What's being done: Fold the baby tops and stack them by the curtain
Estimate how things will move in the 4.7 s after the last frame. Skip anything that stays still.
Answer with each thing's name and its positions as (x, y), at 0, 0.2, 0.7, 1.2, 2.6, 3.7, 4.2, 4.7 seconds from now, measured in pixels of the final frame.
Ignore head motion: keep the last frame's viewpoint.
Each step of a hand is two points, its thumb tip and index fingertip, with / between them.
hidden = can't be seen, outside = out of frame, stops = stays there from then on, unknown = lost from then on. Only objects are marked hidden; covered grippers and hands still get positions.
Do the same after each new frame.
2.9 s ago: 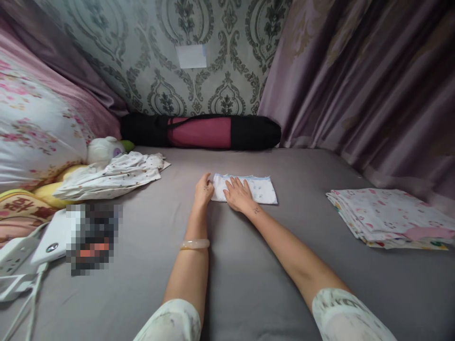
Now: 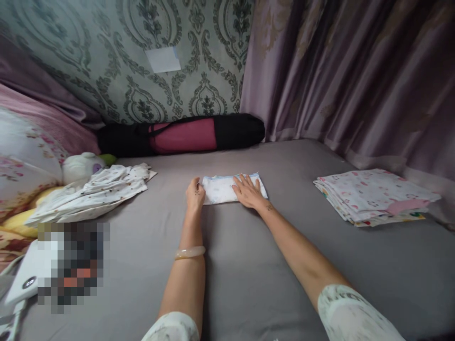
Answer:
left hand: (199, 185)/(201, 178) (201, 185)/(203, 177) (220, 187)/(222, 180) (219, 185)/(215, 179) (212, 171)/(210, 169) (204, 209)/(216, 204) (227, 189)/(224, 177) (229, 189)/(226, 179)
right hand: (235, 185)/(235, 176) (244, 180)/(245, 171) (243, 184)/(244, 176) (250, 178)/(252, 172) (258, 169)/(253, 167) (257, 201)/(257, 202) (232, 187)/(228, 175) (232, 191)/(228, 181)

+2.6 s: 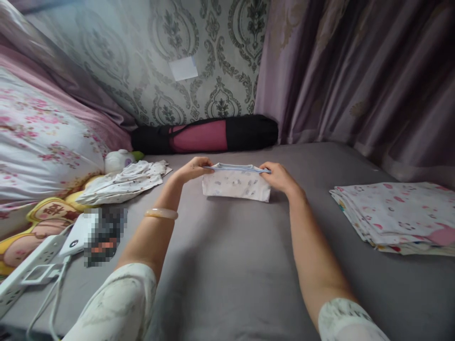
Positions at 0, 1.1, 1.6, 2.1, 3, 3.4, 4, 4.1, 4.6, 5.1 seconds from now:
white baby top with blue trim: (237, 183) (238, 195) stops
left hand: (214, 171)/(214, 169) (206, 206)/(218, 203) (230, 190)/(229, 178) (232, 190)/(231, 180) (229, 189)/(222, 182) (221, 189)/(214, 182) (215, 185)/(212, 177) stops
right hand: (262, 172)/(257, 170) (258, 205)/(258, 206) (234, 188)/(232, 176) (235, 192)/(233, 182) (240, 188)/(246, 181) (245, 186)/(253, 180) (247, 187)/(252, 178) (246, 190)/(250, 181) (237, 188)/(240, 179) (232, 191)/(235, 182)

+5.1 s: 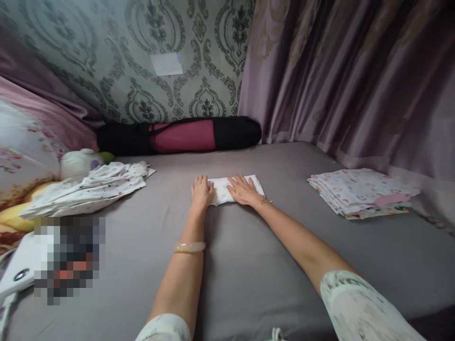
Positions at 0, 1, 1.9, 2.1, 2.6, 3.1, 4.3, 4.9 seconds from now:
left hand: (211, 184)/(207, 177) (206, 184)/(205, 176) (192, 181)/(194, 174) (193, 180)/(195, 173) (225, 186)/(225, 178) (227, 187)/(225, 179) (215, 184)/(208, 178) (211, 186)/(204, 179)
right hand: (227, 186)/(228, 178) (213, 187)/(215, 179) (199, 194)/(201, 181) (199, 194)/(200, 181) (231, 186)/(228, 177) (231, 187)/(228, 178) (243, 181)/(244, 174) (246, 183)/(249, 174)

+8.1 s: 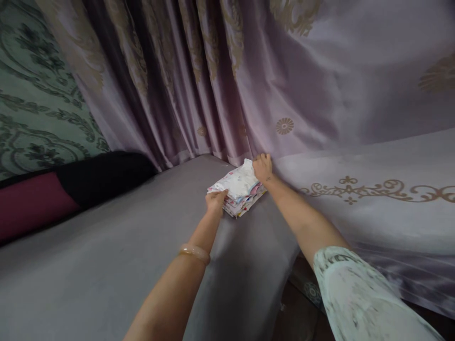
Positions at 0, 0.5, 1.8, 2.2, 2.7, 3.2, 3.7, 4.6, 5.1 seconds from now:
white baby top with blue trim: (237, 182) (194, 202) stops
left hand: (229, 190)/(227, 196) (228, 195)/(228, 186) (177, 234)/(176, 220) (79, 288)/(83, 264) outside unknown
right hand: (256, 164)/(254, 164) (244, 171)/(244, 163) (213, 192)/(215, 182) (217, 190)/(218, 182) (149, 252)/(148, 232) (108, 306)/(109, 283) (109, 306)/(109, 285) (107, 306)/(106, 287) (99, 305)/(97, 293)

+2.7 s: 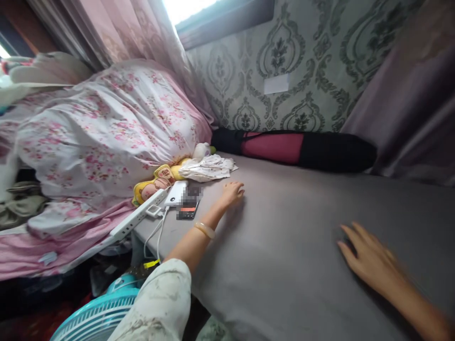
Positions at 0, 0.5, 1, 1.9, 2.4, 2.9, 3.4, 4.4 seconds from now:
white baby top with cartoon print: (210, 167) (210, 167) (208, 167) (229, 176) (246, 183) (271, 201) (300, 211) (310, 229)
left hand: (243, 191)/(244, 186) (201, 172)/(204, 171) (190, 171)/(191, 169) unknown
right hand: (342, 242)/(341, 224) (296, 238)/(295, 225) (296, 239)/(294, 226) (296, 238)/(294, 225) (296, 234)/(292, 224) (296, 200)/(293, 197) (334, 208)/(325, 205) (322, 211)/(315, 208)

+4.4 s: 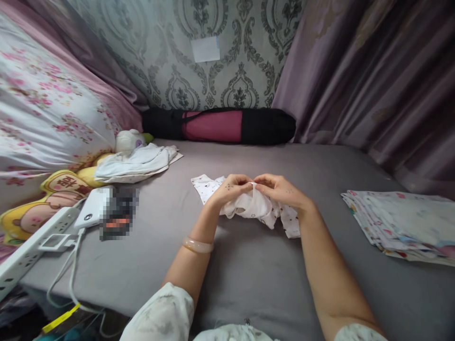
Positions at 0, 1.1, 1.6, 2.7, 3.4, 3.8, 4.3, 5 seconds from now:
white baby top with cartoon print: (250, 203) (255, 194) (257, 194) (243, 182) (250, 162) (251, 156) (254, 165) (262, 172)
left hand: (255, 185)/(254, 188) (238, 185)/(236, 183) (237, 179)/(234, 183) (214, 140)/(210, 142) unknown
right hand: (256, 186)/(252, 183) (273, 175)/(275, 179) (276, 179)/(276, 182) (291, 144)/(291, 148) (291, 120)/(289, 127) (292, 121)/(290, 128) (293, 125)/(293, 131) (306, 136)/(303, 143)

